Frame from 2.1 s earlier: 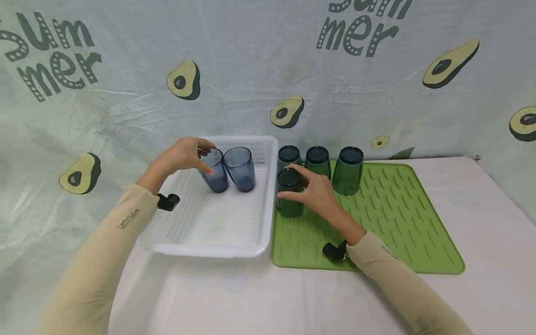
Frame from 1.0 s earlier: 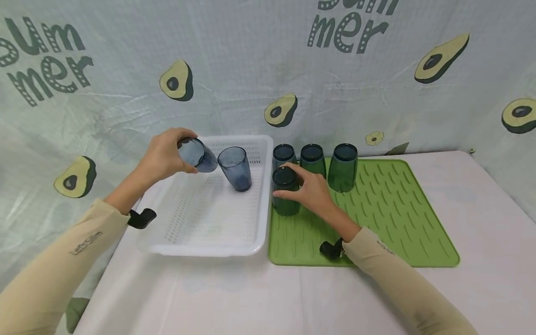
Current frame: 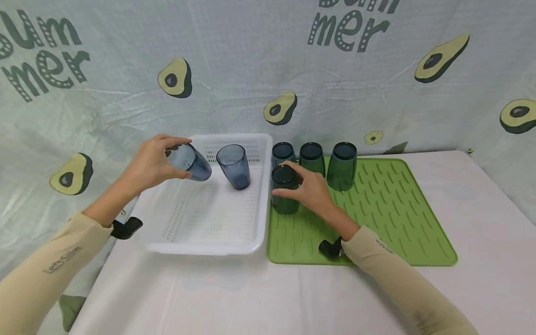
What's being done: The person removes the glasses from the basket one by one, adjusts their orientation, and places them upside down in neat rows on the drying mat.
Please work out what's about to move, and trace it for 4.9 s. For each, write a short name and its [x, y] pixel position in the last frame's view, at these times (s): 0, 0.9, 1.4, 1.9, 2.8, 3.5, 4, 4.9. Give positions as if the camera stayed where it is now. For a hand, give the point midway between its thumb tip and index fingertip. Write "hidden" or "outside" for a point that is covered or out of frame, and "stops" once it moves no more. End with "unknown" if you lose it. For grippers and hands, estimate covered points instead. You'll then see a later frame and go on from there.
translucent blue drinking glass: [191, 163] [198, 173] [210, 180] [217, 181] [225, 176] [239, 177] [249, 176] [260, 183]
left hand: [188, 160] [190, 169] [197, 175] [201, 181] [202, 176] [209, 170] [213, 166] [221, 173]

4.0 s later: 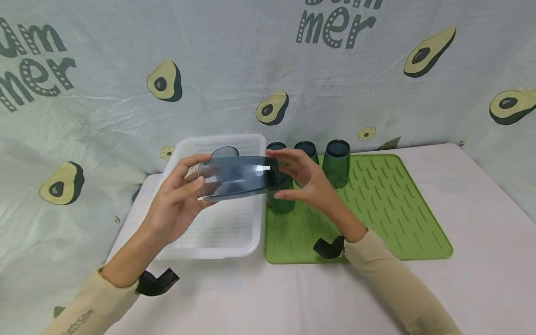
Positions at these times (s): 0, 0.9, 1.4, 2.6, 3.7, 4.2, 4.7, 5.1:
translucent blue drinking glass: [240, 178] [251, 184] [271, 181] [295, 184] [313, 191] [315, 191] [320, 190] [323, 190]
left hand: [204, 168] [212, 175] [226, 179] [224, 151] [228, 157] stops
right hand: [271, 174] [262, 185] [276, 173] [298, 176] [308, 186] [313, 187] [317, 187] [319, 185]

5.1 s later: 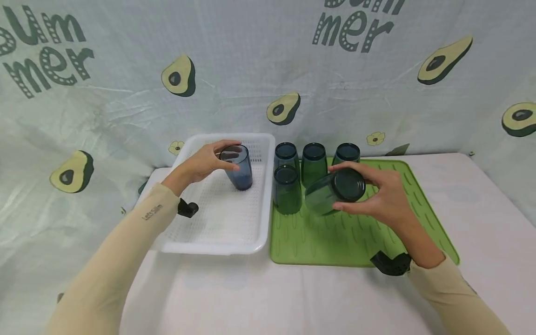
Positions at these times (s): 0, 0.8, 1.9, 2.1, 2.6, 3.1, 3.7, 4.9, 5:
translucent blue drinking glass: [334, 192] [333, 193] [330, 188] [330, 189] [327, 189] [324, 189] [322, 187] stops
right hand: [331, 187] [329, 189] [324, 182] [325, 182] [322, 181] [317, 180] [316, 177] [310, 177] [310, 176]

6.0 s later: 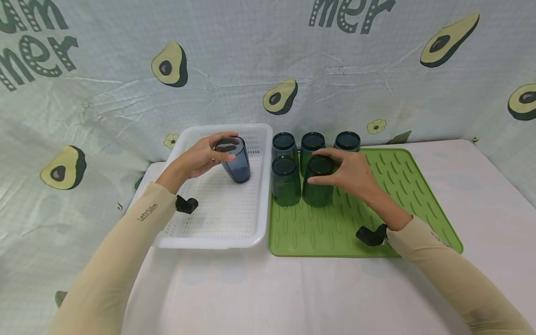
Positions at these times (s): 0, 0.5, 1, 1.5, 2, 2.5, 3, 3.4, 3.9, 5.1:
translucent blue drinking glass: [235, 160] [235, 160] [235, 160] [235, 161] [233, 161] [231, 160] [229, 155] [230, 150] [229, 148] [230, 145]
left hand: [232, 146] [231, 146] [231, 146] [232, 147] [233, 148] [230, 149] [226, 145] [225, 138] [224, 137] [215, 132]

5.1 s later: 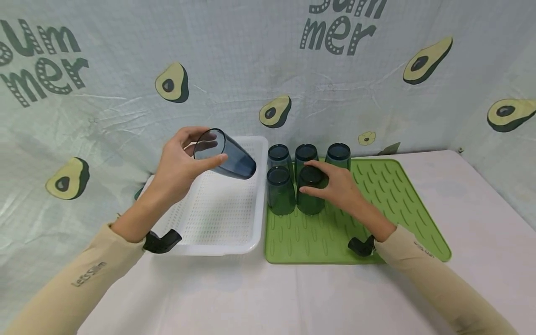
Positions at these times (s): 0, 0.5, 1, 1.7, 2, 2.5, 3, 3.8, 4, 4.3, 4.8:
translucent blue drinking glass: [227, 154] [233, 153] [249, 156] [253, 162] [250, 158] [255, 162] [258, 164] [264, 174] [266, 176] [269, 175] [292, 167]
left hand: [213, 143] [216, 140] [221, 141] [224, 147] [223, 142] [225, 140] [230, 138] [240, 148] [238, 148] [237, 151] [232, 160]
right hand: [299, 177] [298, 176] [282, 168] [279, 169] [282, 164] [276, 163] [273, 170] [272, 182] [271, 183] [273, 179] [295, 169]

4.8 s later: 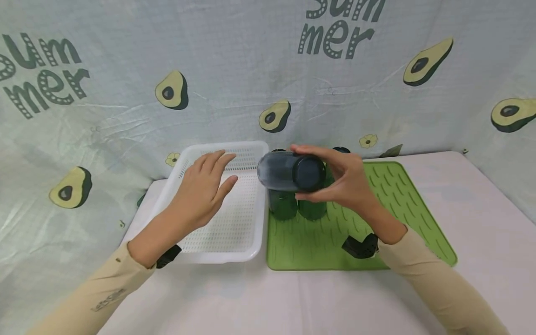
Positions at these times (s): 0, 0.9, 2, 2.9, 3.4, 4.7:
translucent blue drinking glass: [291, 172] [330, 165] [365, 173] [351, 192] [346, 192] [344, 194]
left hand: [231, 166] [212, 179] [198, 200] [199, 217] [198, 222] [200, 226]
right hand: [294, 174] [332, 165] [366, 169] [349, 180] [345, 182] [342, 183]

